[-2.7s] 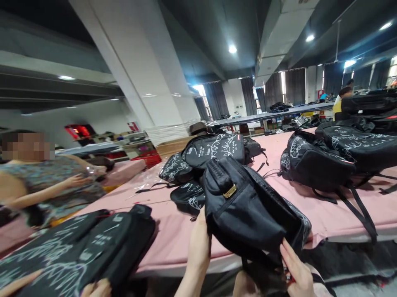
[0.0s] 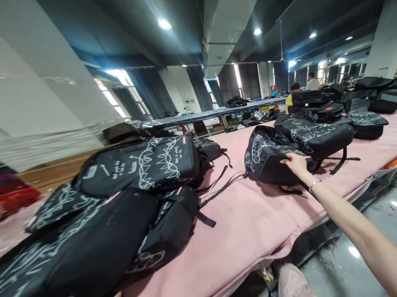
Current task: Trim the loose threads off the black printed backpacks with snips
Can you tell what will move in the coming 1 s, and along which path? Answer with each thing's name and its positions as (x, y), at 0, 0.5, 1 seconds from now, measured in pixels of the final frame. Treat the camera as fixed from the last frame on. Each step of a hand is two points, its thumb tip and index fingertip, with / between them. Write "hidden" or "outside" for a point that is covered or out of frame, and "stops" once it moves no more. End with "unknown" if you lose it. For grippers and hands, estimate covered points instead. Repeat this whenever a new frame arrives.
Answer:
black printed backpack: (276, 161) (289, 226) (296, 265)
right hand: (284, 160)/(285, 156) outside/(277, 293) unknown

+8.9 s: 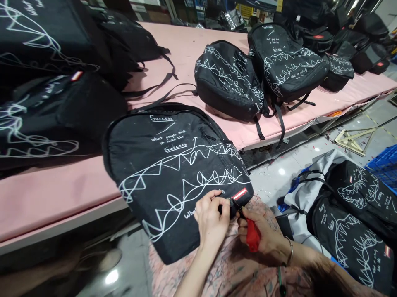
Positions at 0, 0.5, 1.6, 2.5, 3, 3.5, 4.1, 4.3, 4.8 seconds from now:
red-handled thread snips: (247, 224) (264, 186) (258, 185) (257, 185) (255, 184) (254, 185) (255, 184) (253, 185) (248, 190)
left hand: (225, 200)/(227, 205) (241, 230)/(250, 219) (237, 225)/(242, 218) (233, 222)/(238, 216) (231, 222)/(236, 216) (231, 221)/(236, 216) (229, 222)/(234, 216) stops
right hand: (243, 208)/(240, 218) (264, 189)/(261, 184) (257, 187)/(254, 183) (255, 187)/(251, 185) (257, 186)/(253, 184) (254, 187)/(250, 186) (257, 186)/(253, 183) (253, 188)/(249, 186) (246, 190)/(243, 192)

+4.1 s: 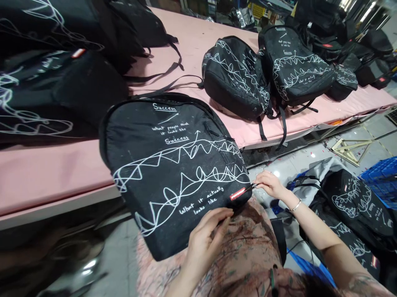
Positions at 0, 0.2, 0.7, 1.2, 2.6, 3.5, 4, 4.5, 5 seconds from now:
black printed backpack: (175, 170) (175, 170) (174, 171) (174, 171) (173, 171) (173, 172) (174, 172) (176, 176) (183, 176)
red-handled thread snips: (255, 185) (253, 186) (247, 191) (250, 188) (255, 180) (245, 185) (246, 185) (245, 184) (252, 170)
left hand: (227, 222)/(233, 216) (227, 221)/(233, 215) (224, 220)/(230, 215) (221, 221)/(225, 222) (220, 218)/(224, 221) (218, 218)/(223, 221) (217, 219)/(222, 221) (212, 221)/(217, 223) (203, 215)/(210, 198)
right hand: (257, 187)/(253, 184) (253, 189)/(249, 187) (246, 191)/(242, 192) (248, 190)/(245, 189) (252, 183)/(252, 184) (243, 189)/(244, 188) (243, 188)/(245, 189) (242, 189)/(242, 190) (247, 168)/(248, 166)

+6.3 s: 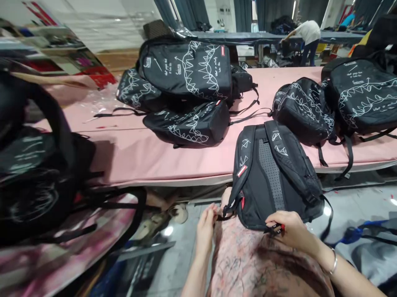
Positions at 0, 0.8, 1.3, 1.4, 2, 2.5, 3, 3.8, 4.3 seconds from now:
red-handled thread snips: (276, 229) (266, 212) (263, 209) (263, 209) (266, 207) (252, 188) (254, 191) (247, 201) (244, 203)
left hand: (215, 209)/(218, 208) (252, 219)/(242, 208) (255, 219)/(244, 209) (255, 218)/(244, 208) (254, 218)/(244, 208) (249, 213)/(236, 203) (231, 209)/(234, 204) (237, 211)/(238, 204) (238, 210)/(238, 205)
right hand: (273, 227)/(267, 225) (270, 212)/(264, 211) (268, 210)/(263, 210) (269, 210)/(264, 210) (265, 206)/(262, 206) (243, 191)/(243, 188) (254, 193)/(251, 191) (252, 201)/(249, 202) (249, 203)/(246, 203)

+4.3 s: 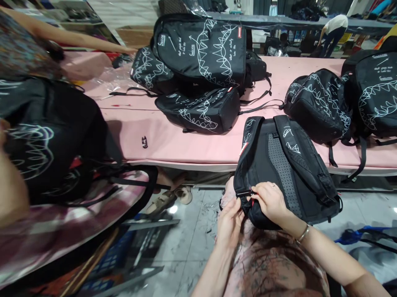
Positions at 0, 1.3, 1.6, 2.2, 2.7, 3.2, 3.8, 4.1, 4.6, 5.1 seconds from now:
red-handled thread snips: (249, 193) (256, 199) (243, 206) (258, 191) (247, 195) (248, 196) (248, 196) (248, 195) (254, 199) (255, 200)
left hand: (243, 199)/(243, 194) (243, 204)/(244, 200) (243, 208)/(244, 200) (238, 202)/(241, 195) (238, 200)/(239, 193) (240, 200)/(241, 193) (241, 200)/(241, 193) (242, 201)/(242, 194) (239, 200)/(240, 194) (248, 196)/(247, 194)
right hand: (255, 194)/(251, 193) (251, 202)/(249, 195) (253, 201)/(237, 202) (254, 193)/(254, 191) (253, 196)/(248, 192) (254, 195)/(248, 192) (254, 196)/(248, 193) (253, 196)/(248, 193) (244, 204)/(247, 194) (240, 205)/(248, 204)

